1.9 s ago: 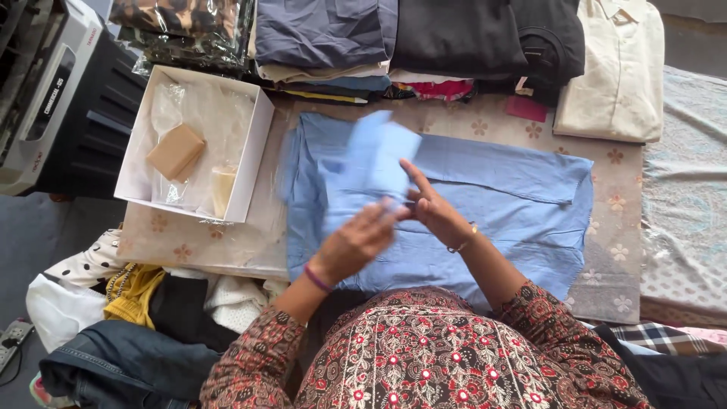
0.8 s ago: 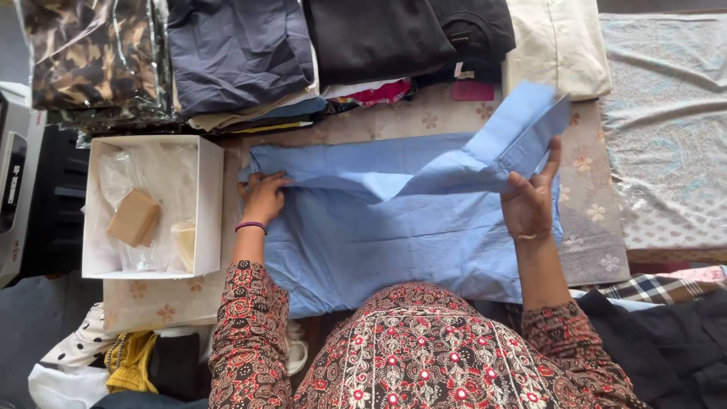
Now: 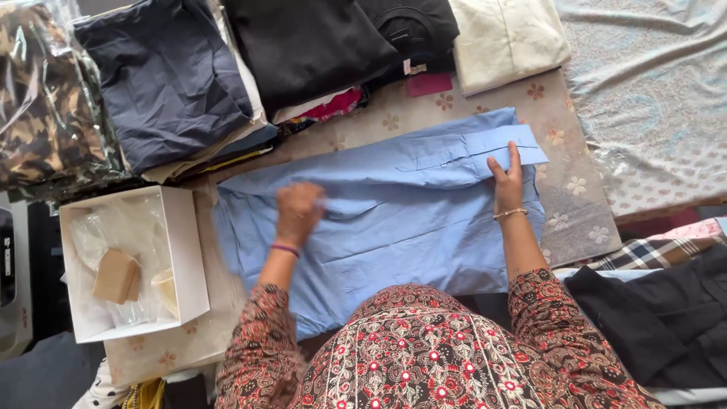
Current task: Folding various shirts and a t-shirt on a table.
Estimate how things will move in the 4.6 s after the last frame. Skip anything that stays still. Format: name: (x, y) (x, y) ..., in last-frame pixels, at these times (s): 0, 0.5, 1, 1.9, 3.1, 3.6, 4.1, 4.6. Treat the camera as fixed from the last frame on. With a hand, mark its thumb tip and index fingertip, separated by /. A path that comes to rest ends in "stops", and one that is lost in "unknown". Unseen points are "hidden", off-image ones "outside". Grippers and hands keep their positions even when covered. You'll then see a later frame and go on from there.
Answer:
light blue button-up shirt: (381, 216) (380, 217) (381, 216) (388, 212) (376, 213) (385, 222) (358, 221) (367, 223)
left hand: (325, 201)/(318, 192) (334, 227)/(335, 222) (238, 187)/(221, 167) (226, 175)/(210, 170) (284, 196)/(262, 176) (314, 209)/(292, 188) (249, 293)/(247, 303) (249, 296)/(236, 291)
right hand: (487, 159)/(508, 139) (490, 165)/(525, 133) (445, 179)/(457, 148) (369, 243)/(362, 222) (422, 162)/(427, 131) (410, 183)/(414, 155) (428, 211)/(438, 179) (430, 213)/(441, 183)

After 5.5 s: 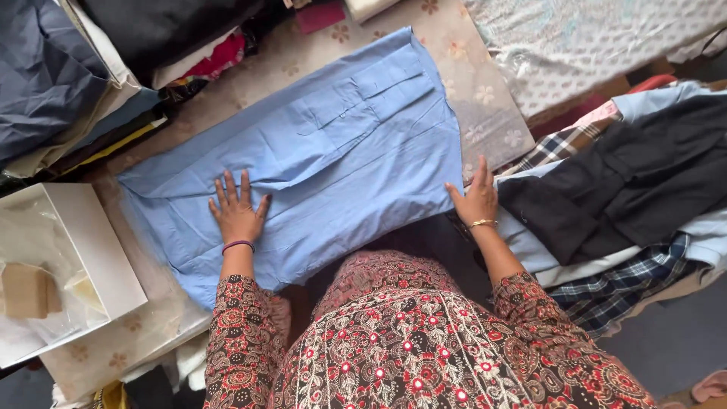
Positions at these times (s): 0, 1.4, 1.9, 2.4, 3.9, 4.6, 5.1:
light blue button-up shirt: (304, 176) (293, 176) (277, 194) (257, 186) (264, 178) (254, 186) (254, 185)
left hand: (269, 197)/(244, 170) (289, 304)/(275, 295) (222, 372)/(206, 354) (73, 238)/(52, 217) (267, 194)/(267, 176) (283, 217)/(266, 181) (284, 223)/(260, 179)
right hand: (448, 184)/(486, 154) (410, 154)/(410, 151) (412, 156)/(408, 153) (398, 110)/(394, 103) (401, 122)/(414, 118) (384, 108)/(401, 107) (313, 185)/(313, 154)

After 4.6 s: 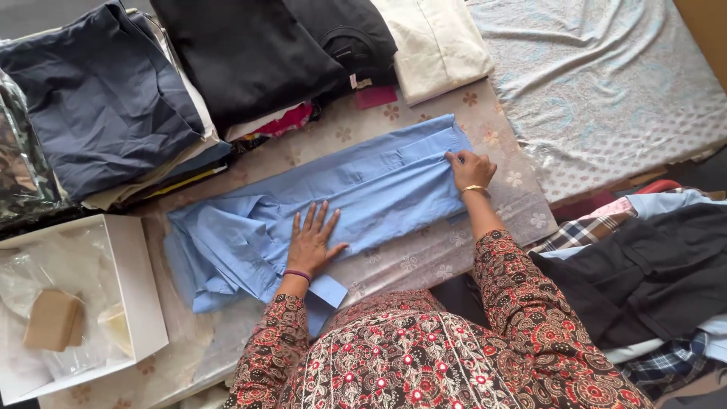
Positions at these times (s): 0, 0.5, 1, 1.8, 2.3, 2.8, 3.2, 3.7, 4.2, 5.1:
left hand: (348, 244)/(338, 208) (347, 250)/(332, 207) (348, 248)/(333, 204) (430, 227)/(426, 184) (404, 191)/(410, 174) (435, 216)/(434, 190) (413, 186)/(412, 181) (411, 186)/(412, 189) (418, 185)/(420, 186) (419, 181)/(417, 193)
right hand: (443, 158)/(456, 159) (374, 219)/(377, 191) (357, 240)/(351, 210) (466, 194)/(469, 188) (450, 202)/(464, 177) (467, 162)/(460, 156) (420, 228)/(413, 211) (447, 182)/(459, 171) (430, 170)/(431, 168) (459, 175)/(456, 165)

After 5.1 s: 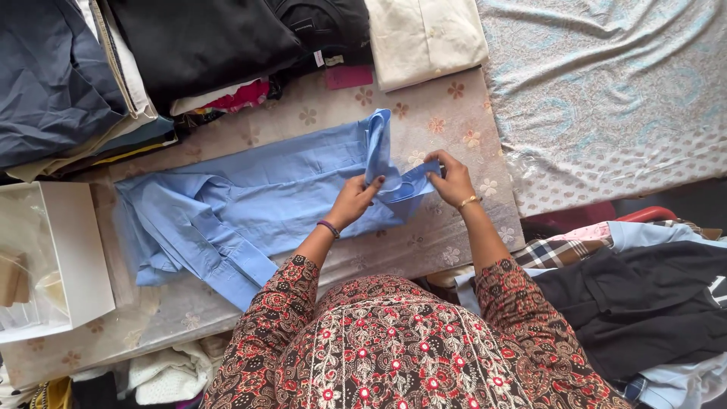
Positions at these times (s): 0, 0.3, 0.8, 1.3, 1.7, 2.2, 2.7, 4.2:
light blue button-up shirt: (270, 195) (281, 192) (284, 189) (285, 190) (288, 190) (288, 189) (291, 195) (282, 199)
left hand: (381, 178)/(381, 188) (389, 182)/(394, 178) (357, 202)/(358, 193) (355, 204)/(359, 193) (355, 210)/(357, 198) (346, 218)/(348, 205) (333, 226)/(327, 197) (140, 253)/(143, 254)
right hand: (429, 174)/(427, 162) (432, 167)/(425, 163) (445, 155)/(443, 159) (449, 157)/(442, 154) (463, 152)/(463, 151) (449, 192)/(458, 161) (360, 205)/(358, 176) (441, 182)/(448, 190)

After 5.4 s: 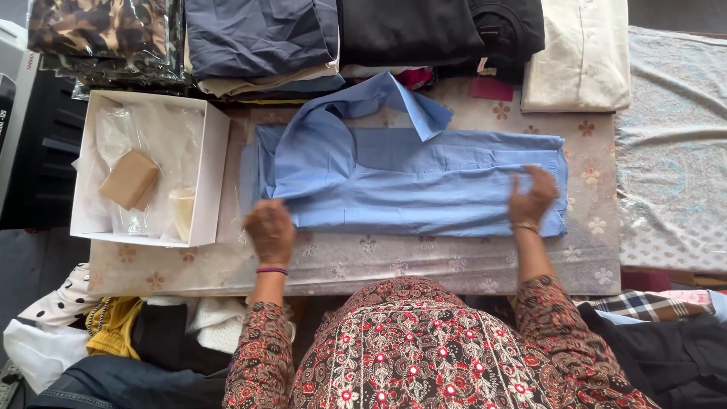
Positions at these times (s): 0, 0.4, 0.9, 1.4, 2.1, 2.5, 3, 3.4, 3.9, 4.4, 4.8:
left hand: (283, 210)/(279, 201) (356, 225)/(346, 188) (312, 207)/(287, 188) (267, 203)/(278, 202) (295, 207)/(289, 192) (368, 196)/(367, 167) (358, 202)/(355, 173) (325, 222)/(328, 195) (360, 214)/(358, 187) (346, 221)/(339, 187) (401, 232)/(413, 216)
right hand: (517, 173)/(524, 168) (430, 107)/(435, 100) (677, 115)/(632, 115) (585, 205)/(602, 180) (531, 178)/(545, 162) (439, 187)/(443, 162) (542, 181)/(555, 160) (478, 193)/(492, 165) (480, 192)/(491, 167) (467, 228)/(477, 212) (413, 268)/(402, 246)

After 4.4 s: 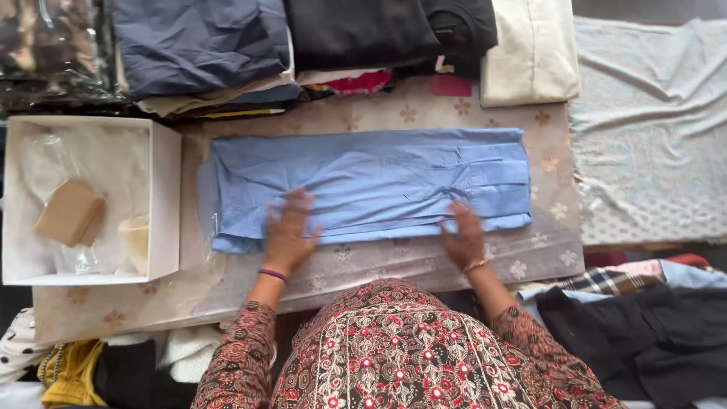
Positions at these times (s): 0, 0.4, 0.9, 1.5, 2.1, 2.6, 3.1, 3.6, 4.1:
light blue button-up shirt: (367, 187) (375, 183) (372, 182) (372, 179) (307, 182) (314, 186) stops
left hand: (319, 227)/(310, 192) (376, 233)/(387, 217) (359, 227)/(372, 213) (348, 229)/(343, 196) (218, 203)/(265, 188) (258, 199)/(250, 187) (257, 198)/(248, 185) (252, 194)/(236, 181) (304, 186)/(293, 160)
right hand: (440, 225)/(448, 208) (390, 269)/(378, 247) (393, 225)/(391, 210) (386, 200)/(382, 177) (312, 199)/(304, 171) (378, 243)/(379, 217) (391, 229)/(380, 224) (381, 250)/(374, 224) (351, 173)/(352, 146)

